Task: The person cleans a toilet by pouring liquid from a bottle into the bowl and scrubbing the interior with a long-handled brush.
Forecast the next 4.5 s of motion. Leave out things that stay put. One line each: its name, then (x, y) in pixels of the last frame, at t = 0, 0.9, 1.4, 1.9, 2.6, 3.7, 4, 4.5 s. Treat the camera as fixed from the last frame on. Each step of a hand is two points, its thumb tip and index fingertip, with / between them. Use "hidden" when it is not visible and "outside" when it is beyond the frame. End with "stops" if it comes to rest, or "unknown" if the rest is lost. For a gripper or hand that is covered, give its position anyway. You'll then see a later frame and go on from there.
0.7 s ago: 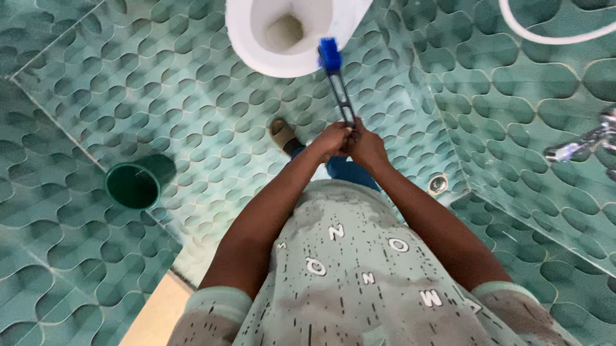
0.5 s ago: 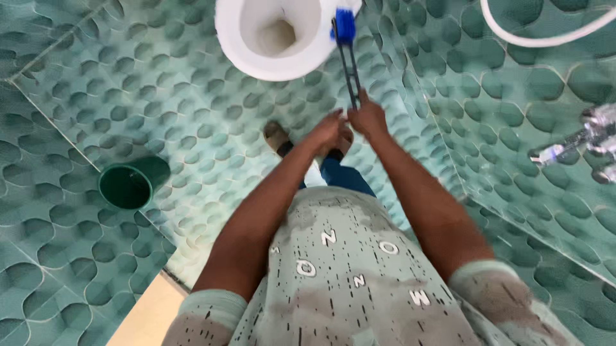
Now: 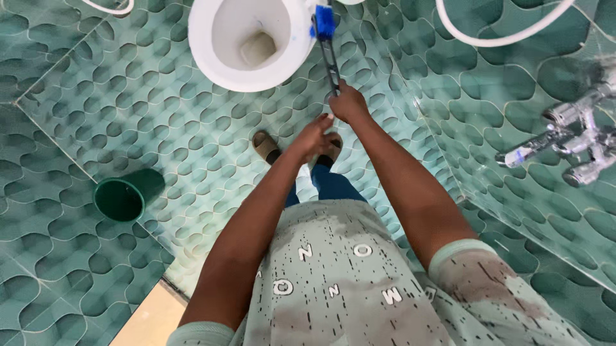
toilet brush with blue bristles and black handle: (328, 55) outside outside outside outside outside outside outside
left hand: (329, 117)/(328, 113) (369, 81)/(371, 80) (359, 26)/(361, 38) (348, 10)/(360, 22) (339, 45)/(338, 65) outside (370, 29)/(348, 6) (362, 36)/(349, 22)
right hand: (335, 99)/(342, 83) (417, 19)/outside outside outside (326, 42)/(335, 31) (350, 12)/outside (362, 28)/(356, 29) (359, 43)/(347, 50)

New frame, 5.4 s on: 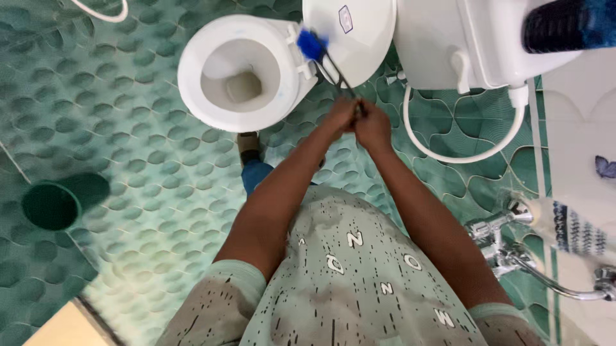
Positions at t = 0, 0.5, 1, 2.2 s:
toilet brush with blue bristles and black handle: (332, 72) (340, 101) (380, 78) (338, 41)
left hand: (358, 97)/(356, 101) (371, 128)/(359, 129) (420, 131)/(401, 115) (343, 88)/(332, 85)
right hand: (357, 108)/(358, 100) (368, 143)/(370, 127) (411, 156)/(413, 134) (346, 105)/(348, 96)

